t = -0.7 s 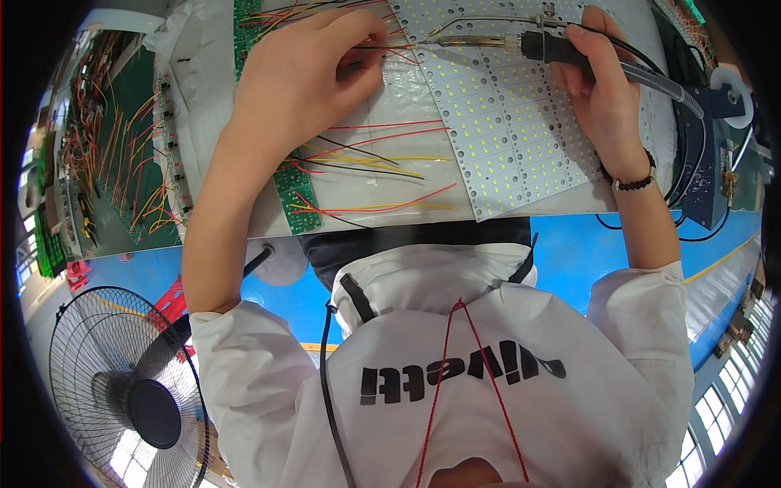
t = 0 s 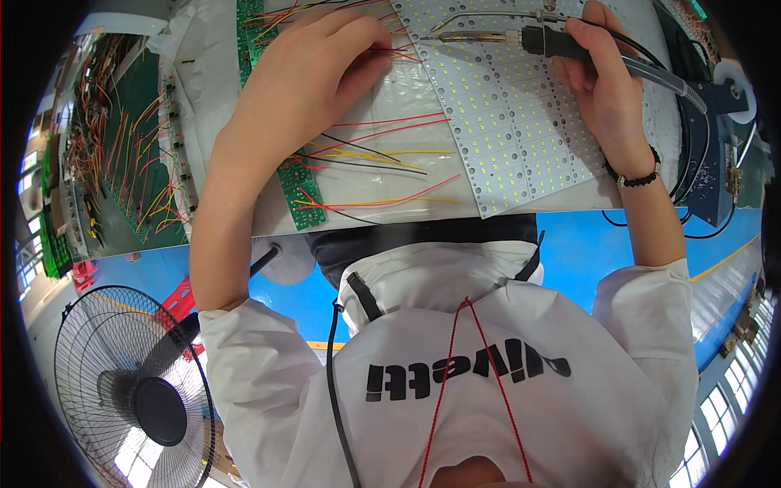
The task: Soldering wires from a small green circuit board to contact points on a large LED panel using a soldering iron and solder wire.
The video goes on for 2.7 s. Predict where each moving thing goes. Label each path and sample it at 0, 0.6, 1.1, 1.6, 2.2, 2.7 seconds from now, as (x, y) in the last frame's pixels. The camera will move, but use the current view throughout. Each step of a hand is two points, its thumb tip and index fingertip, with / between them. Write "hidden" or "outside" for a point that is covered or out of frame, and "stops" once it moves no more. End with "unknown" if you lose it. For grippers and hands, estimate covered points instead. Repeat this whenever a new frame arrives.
left hand: (380, 60)/(388, 43) (382, 56)/(395, 36) (388, 54)/(409, 37) (391, 55)/(409, 40) (380, 50)/(395, 35) (397, 57)/(397, 38)

